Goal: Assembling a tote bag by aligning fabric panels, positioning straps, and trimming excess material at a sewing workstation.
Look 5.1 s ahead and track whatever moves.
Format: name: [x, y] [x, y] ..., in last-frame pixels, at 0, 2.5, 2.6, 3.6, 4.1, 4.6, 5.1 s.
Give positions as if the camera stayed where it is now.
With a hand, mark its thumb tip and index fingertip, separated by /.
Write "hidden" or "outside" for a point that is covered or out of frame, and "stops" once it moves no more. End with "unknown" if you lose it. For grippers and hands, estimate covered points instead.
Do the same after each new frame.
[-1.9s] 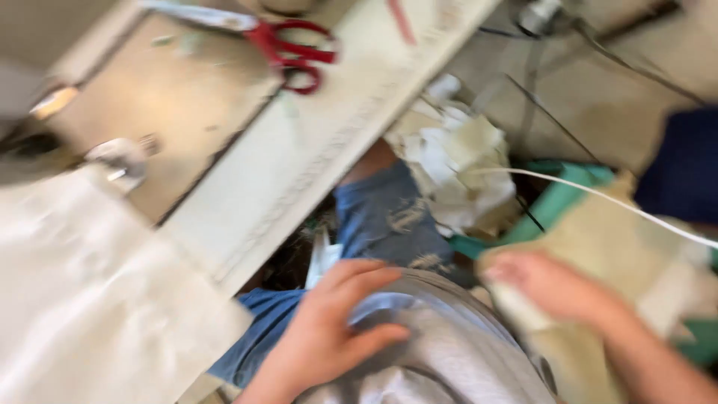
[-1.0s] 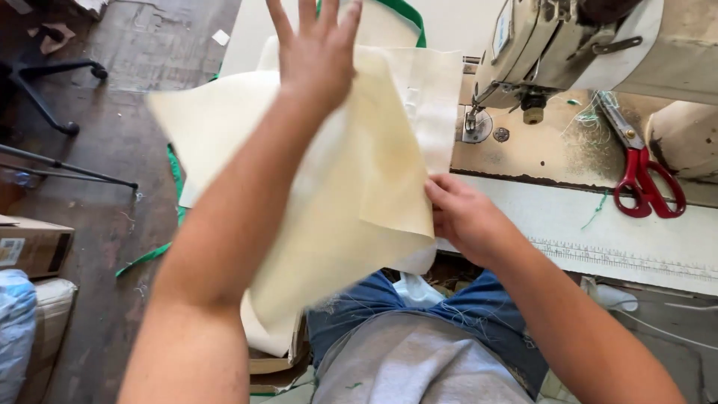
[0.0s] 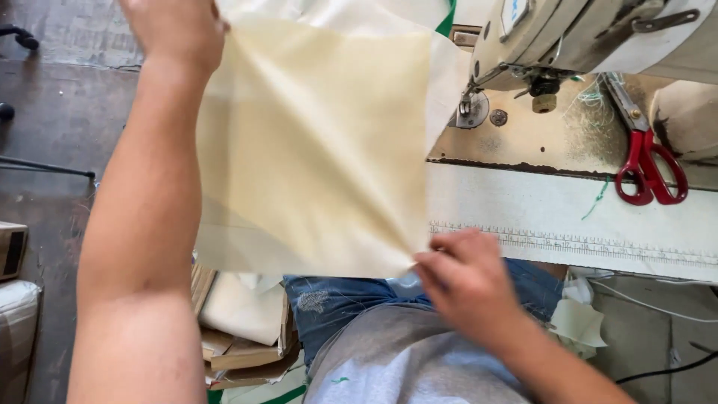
pale yellow fabric panel: [314, 151] [311, 145] [309, 147] [335, 147] [297, 131] [282, 135] [293, 129]
right hand: [416, 264]/[420, 256] [437, 210]/[429, 183] [439, 208]/[429, 183] [415, 149]/[415, 146] [285, 98]/[282, 57] [276, 99]/[278, 52] [269, 100]/[272, 52]

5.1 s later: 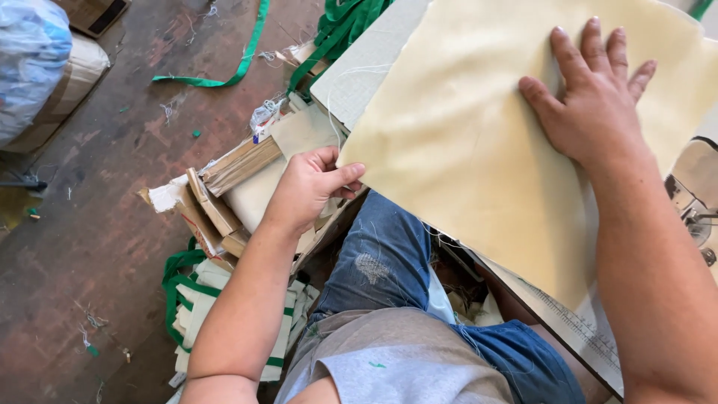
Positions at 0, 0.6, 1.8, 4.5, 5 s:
pale yellow fabric panel: [522, 123] [539, 130] [539, 130] [547, 149] [538, 125]
left hand: [363, 169]/[360, 170] [403, 138]/[389, 98] [562, 94]/[574, 31] unknown
right hand: [525, 78]/[558, 28] [522, 81]/[557, 30] [665, 79]/[702, 40] [587, 268]/[606, 221] [590, 282]/[610, 248]

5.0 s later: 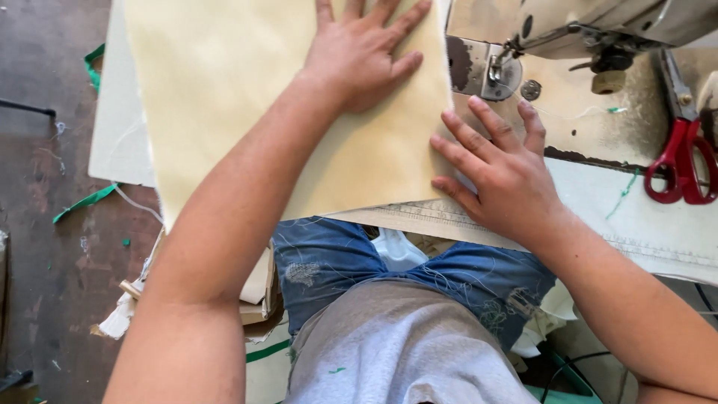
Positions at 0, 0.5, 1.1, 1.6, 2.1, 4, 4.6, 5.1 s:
pale yellow fabric panel: [286, 79] [320, 39] [352, 21] [387, 58] [308, 188] [308, 188] [308, 188] [416, 158]
white hemmed fabric strip: hidden hidden hidden hidden hidden hidden [238, 202] [213, 271]
left hand: [427, 50]/outside [460, 22]/outside [492, 32]/outside unknown
right hand: [434, 180]/[433, 139] [448, 174]/[455, 136] [461, 180]/[472, 146] [468, 176]/[475, 144] [461, 248]/[453, 244] [420, 246]/[381, 231] [315, 261]/[311, 247] [449, 248]/[526, 186]

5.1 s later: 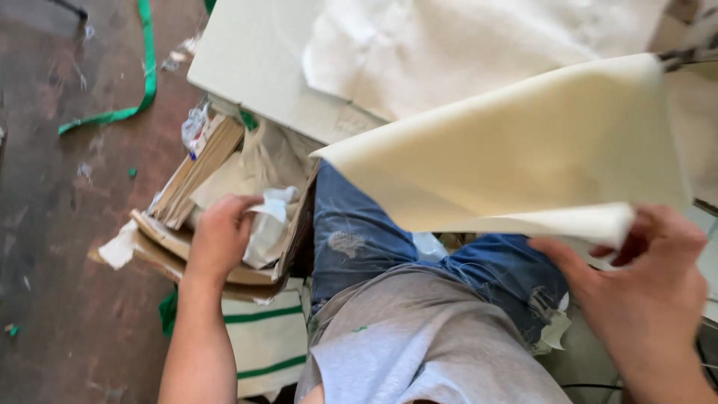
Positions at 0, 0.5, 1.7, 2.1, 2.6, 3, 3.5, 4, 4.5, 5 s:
pale yellow fabric panel: [527, 157] [538, 153] hidden [511, 35] stops
white hemmed fabric strip: [269, 222] [306, 239] [305, 250] [405, 272] [490, 314] [522, 278] [600, 235] [590, 222] [627, 228] [602, 262]
left hand: [247, 214]/[259, 196] [301, 237]/[303, 228] [294, 255]/[306, 256] [411, 259]/[364, 261] [472, 309]/[418, 289] [552, 252]/[512, 246] [502, 156]/[492, 160] [452, 191]/[466, 147] [604, 269]/[607, 233] [656, 239]/[655, 240]
right hand: [541, 253]/[656, 209] [488, 238]/[516, 185] unknown

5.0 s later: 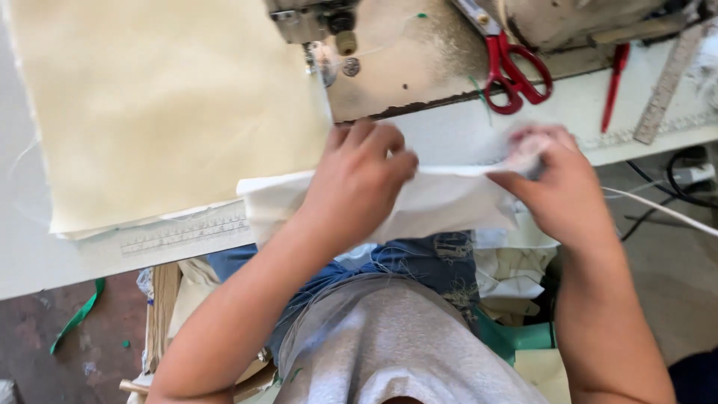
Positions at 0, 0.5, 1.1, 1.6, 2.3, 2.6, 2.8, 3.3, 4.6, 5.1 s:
pale yellow fabric panel: [168, 95] [168, 95] [168, 95] [168, 95] [168, 95] [168, 95] [168, 95] [142, 74] [152, 70] [151, 69]
white hemmed fabric strip: [387, 204] [182, 154] [172, 134] [177, 145] [186, 146] [186, 147] [185, 148] [184, 150] stops
left hand: [391, 167]/[390, 168] [164, 98]/[107, 79] [286, 57]/[267, 63] [290, 67]/[275, 74] [298, 72]/[279, 76] [301, 74]/[281, 78] [303, 76]/[283, 78] [302, 78]/[283, 73] [308, 107]/[295, 70] [320, 122]/[297, 65]
right hand: [491, 176]/[513, 149] [295, 121]/[295, 115] [329, 160]/[325, 142] [331, 167]/[326, 149] [339, 164]/[331, 167] [360, 151]/[332, 156] [330, 156]/[325, 152] [326, 169]/[313, 123] [326, 171]/[310, 107] [320, 149]/[311, 78]

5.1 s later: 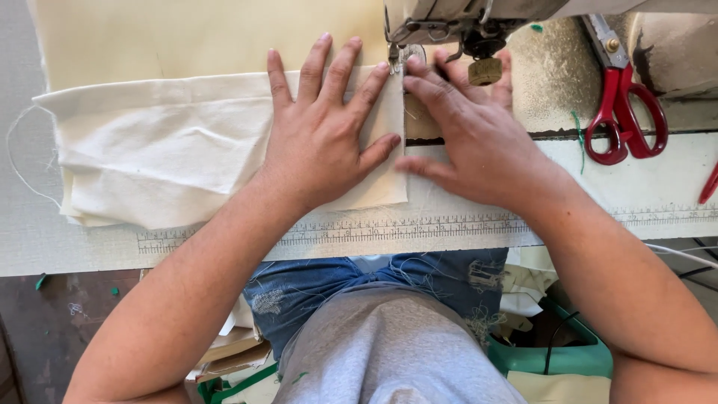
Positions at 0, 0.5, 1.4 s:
pale yellow fabric panel: [213, 43] [204, 64] [213, 95]
white hemmed fabric strip: [230, 146] [226, 130] [227, 130]
left hand: [399, 137]/[385, 63] [405, 165]/[385, 95] [380, 158]/[375, 127]
right hand: [395, 172]/[400, 83] [433, 157]/[430, 127] [422, 192]/[398, 189]

